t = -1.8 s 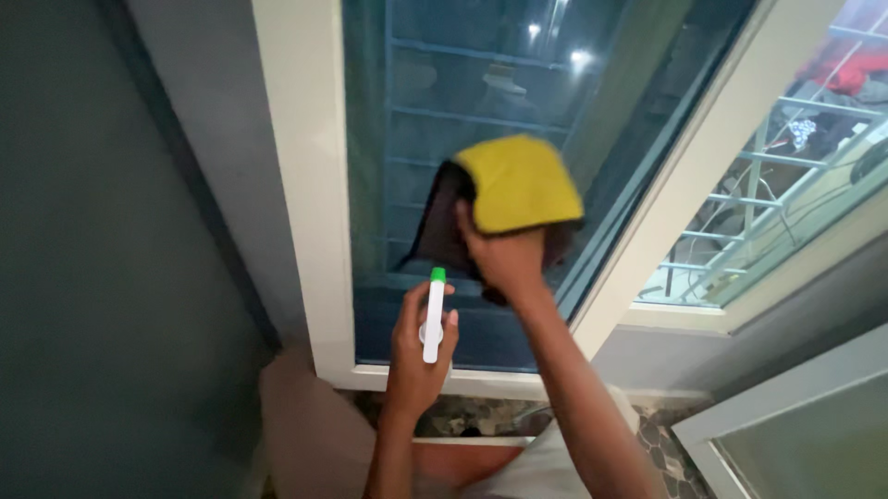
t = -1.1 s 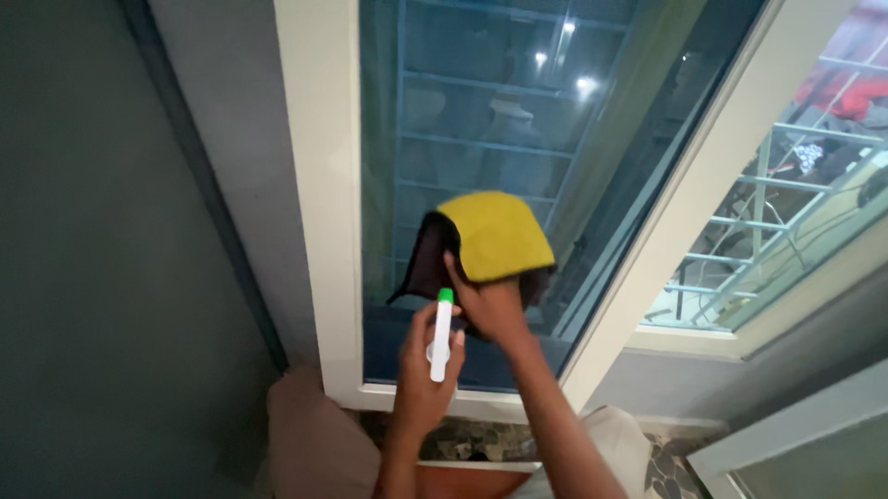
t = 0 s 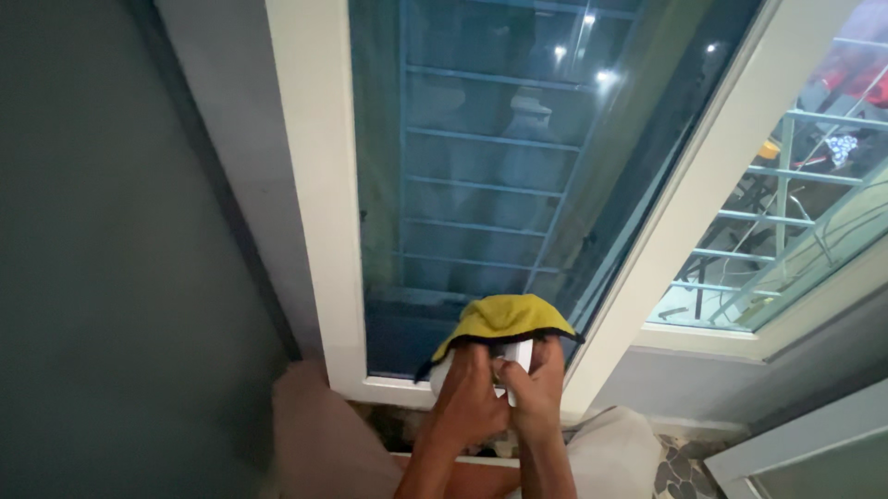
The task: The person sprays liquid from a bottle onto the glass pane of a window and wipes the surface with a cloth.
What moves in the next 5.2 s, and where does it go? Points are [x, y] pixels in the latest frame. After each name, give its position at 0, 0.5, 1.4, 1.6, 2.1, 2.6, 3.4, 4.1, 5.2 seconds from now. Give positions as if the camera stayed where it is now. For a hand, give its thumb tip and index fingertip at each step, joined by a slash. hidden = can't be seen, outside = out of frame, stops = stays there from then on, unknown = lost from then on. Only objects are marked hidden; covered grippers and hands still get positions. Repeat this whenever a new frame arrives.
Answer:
yellow and dark grey cloth: [502, 323] [496, 329] [461, 336] [468, 330] [500, 291] [463, 255] [420, 211] [457, 252] [425, 229]
white spray bottle with green nozzle: [493, 360] [500, 367] [486, 373] [495, 370] [511, 351] [531, 362] [532, 367] [551, 346] [539, 373]
left hand: [502, 383]/[491, 328] [457, 336]/[480, 325] [442, 318]/[460, 308] [457, 304]/[478, 303] [484, 263]/[506, 277] [477, 253]/[480, 240] [437, 213]/[436, 194] [464, 248]/[469, 230] [447, 235]/[437, 198]
right hand: [504, 360]/[518, 319] [484, 363]/[490, 326] [484, 426]/[473, 354] [497, 402]/[491, 357] [498, 358]/[504, 344] [515, 362]/[535, 316] [524, 355]/[534, 320] [557, 315]/[561, 305] [534, 343]/[536, 302]

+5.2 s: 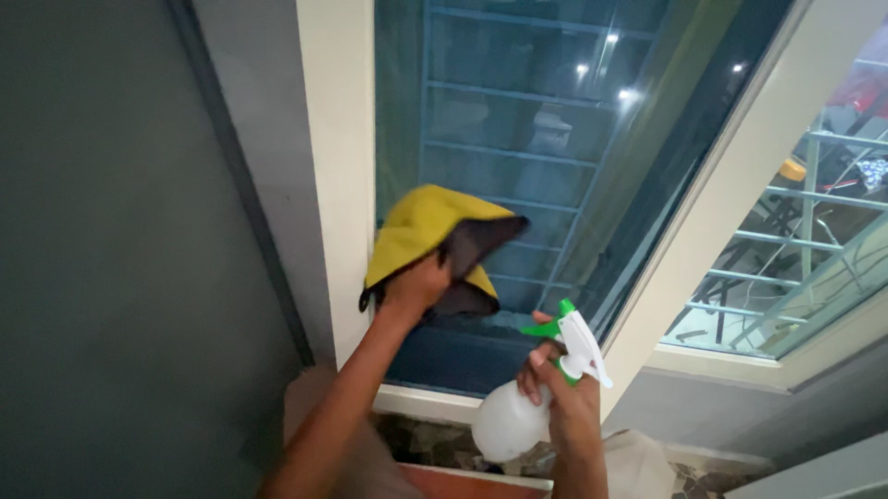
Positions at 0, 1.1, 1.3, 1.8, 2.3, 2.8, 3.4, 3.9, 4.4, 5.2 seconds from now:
yellow and dark grey cloth: [434, 243] [419, 248] [447, 216] [436, 218] [438, 227] [431, 200] [449, 206] [451, 207] [444, 213] [427, 263]
white spray bottle with green nozzle: [541, 388] [507, 352] [509, 354] [513, 352] [510, 349] [511, 344] [508, 355] [512, 355] [515, 354] [519, 351]
left hand: [455, 250]/[447, 213] [443, 252]/[427, 218] [467, 227]/[458, 197] [459, 227]/[450, 199] [477, 241]/[454, 212] [455, 216]/[441, 193] [474, 224]/[470, 195] [472, 231]/[471, 217] [467, 235]/[463, 227] [453, 265]/[445, 238]
right hand: [537, 357]/[540, 317] [500, 339]/[533, 286] [503, 341]/[518, 310] [505, 341]/[516, 314] [502, 338]/[510, 319] [504, 334]/[516, 308] [499, 344]/[509, 319] [505, 345]/[516, 318] [509, 343]/[520, 317] [513, 338]/[524, 313]

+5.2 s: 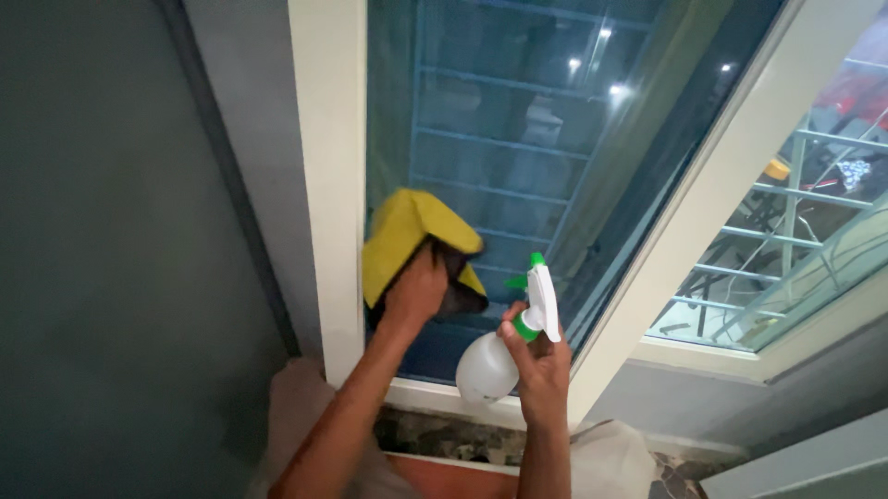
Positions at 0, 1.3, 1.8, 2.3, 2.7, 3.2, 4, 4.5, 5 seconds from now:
yellow and dark grey cloth: [419, 249] [433, 204] [415, 207] [410, 255] [438, 259] [447, 266] [413, 218] [410, 223] [412, 243]
left hand: [446, 253]/[438, 225] [467, 224]/[463, 192] [448, 220]/[446, 200] [442, 258]/[426, 222] [465, 265]/[460, 234] [477, 275]/[474, 249] [448, 222]/[437, 197] [441, 225]/[433, 203] [440, 242]/[432, 212]

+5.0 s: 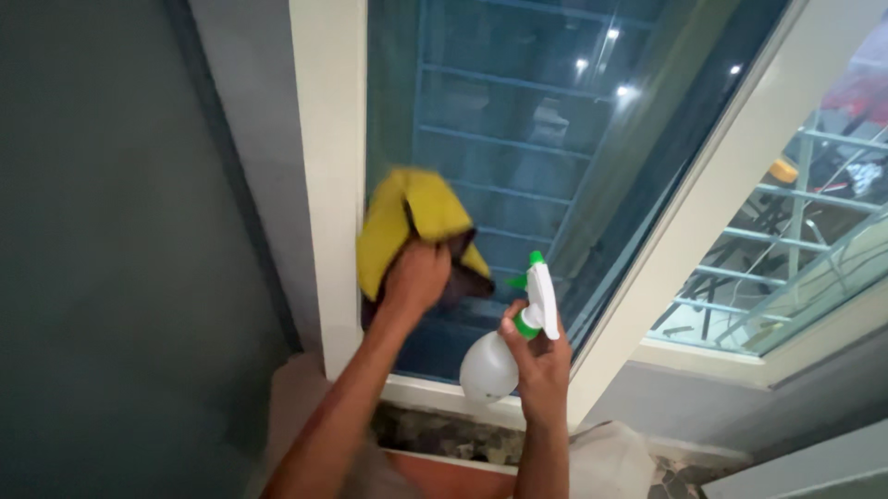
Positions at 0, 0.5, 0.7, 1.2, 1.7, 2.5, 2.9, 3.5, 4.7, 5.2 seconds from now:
yellow and dark grey cloth: [418, 236] [418, 264] [440, 203] [433, 196] [419, 217] [455, 240] [424, 212] [413, 208] [426, 215] [418, 252]
left hand: [446, 236]/[439, 206] [456, 263]/[442, 232] [477, 232]/[473, 222] [476, 207]/[468, 188] [452, 224]/[441, 202] [493, 254]/[494, 226] [457, 217]/[449, 182] [445, 211]/[440, 194] [463, 229]/[452, 210] [455, 256]/[440, 224]
right hand: [505, 322]/[516, 300] [501, 327]/[516, 298] [506, 322]/[520, 296] [514, 317]/[527, 294] [510, 319]/[525, 291] [512, 317]/[521, 299] [512, 316]/[525, 295] [517, 317]/[526, 301] [526, 318]/[536, 301] [522, 312]/[530, 298]

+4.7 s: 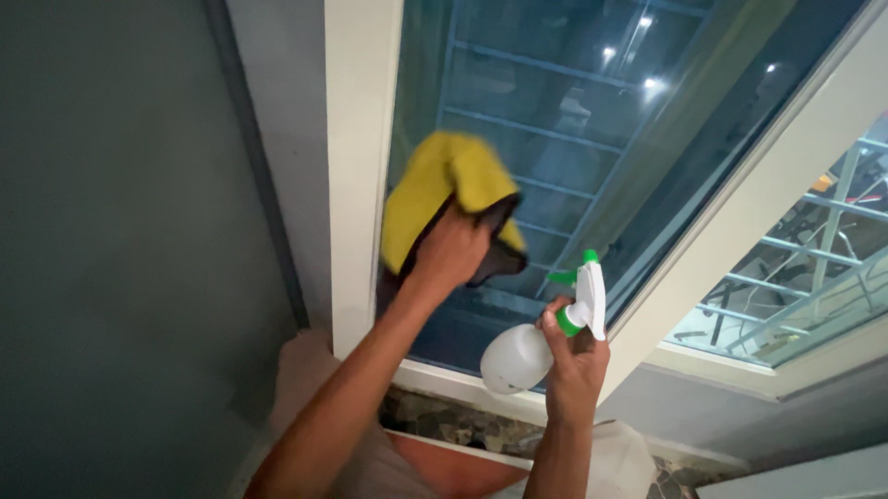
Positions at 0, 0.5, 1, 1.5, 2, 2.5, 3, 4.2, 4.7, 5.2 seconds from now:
yellow and dark grey cloth: [448, 205] [438, 242] [436, 275] [449, 263] [465, 215] [476, 199] [484, 226] [488, 236] [456, 294] [458, 280]
left hand: [485, 222]/[475, 202] [476, 249]/[462, 215] [477, 282]/[466, 246] [491, 273]/[483, 237] [506, 230]/[494, 198] [514, 218]/[505, 184] [525, 239]/[513, 203] [523, 261]/[512, 217] [499, 305]/[488, 270] [497, 293]/[483, 256]

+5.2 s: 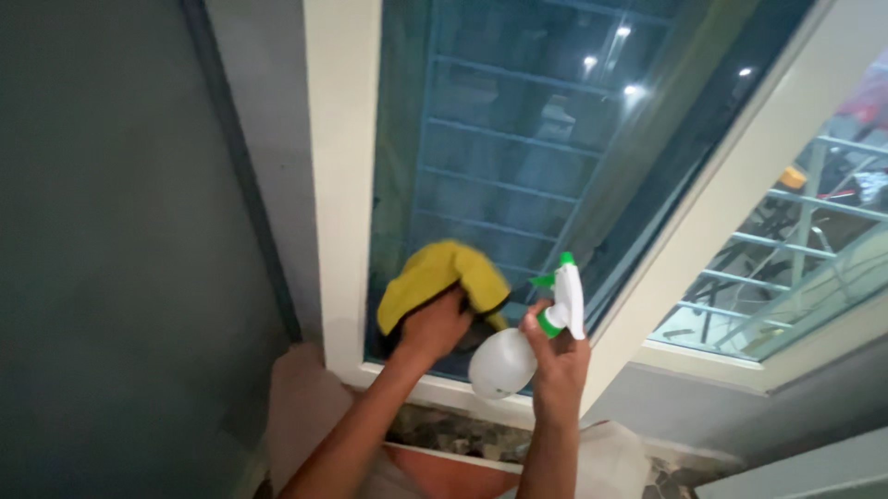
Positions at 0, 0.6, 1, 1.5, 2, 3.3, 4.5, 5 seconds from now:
yellow and dark grey cloth: [441, 291] [423, 284] [433, 211] [443, 219] [452, 266] [439, 246] [456, 242] [450, 278]
left hand: [480, 302]/[465, 267] [462, 285]/[446, 251] [468, 225]/[443, 187] [478, 239]/[462, 207] [488, 282]/[479, 250] [475, 256]/[457, 229] [492, 261]/[478, 238] [490, 293]/[486, 256]

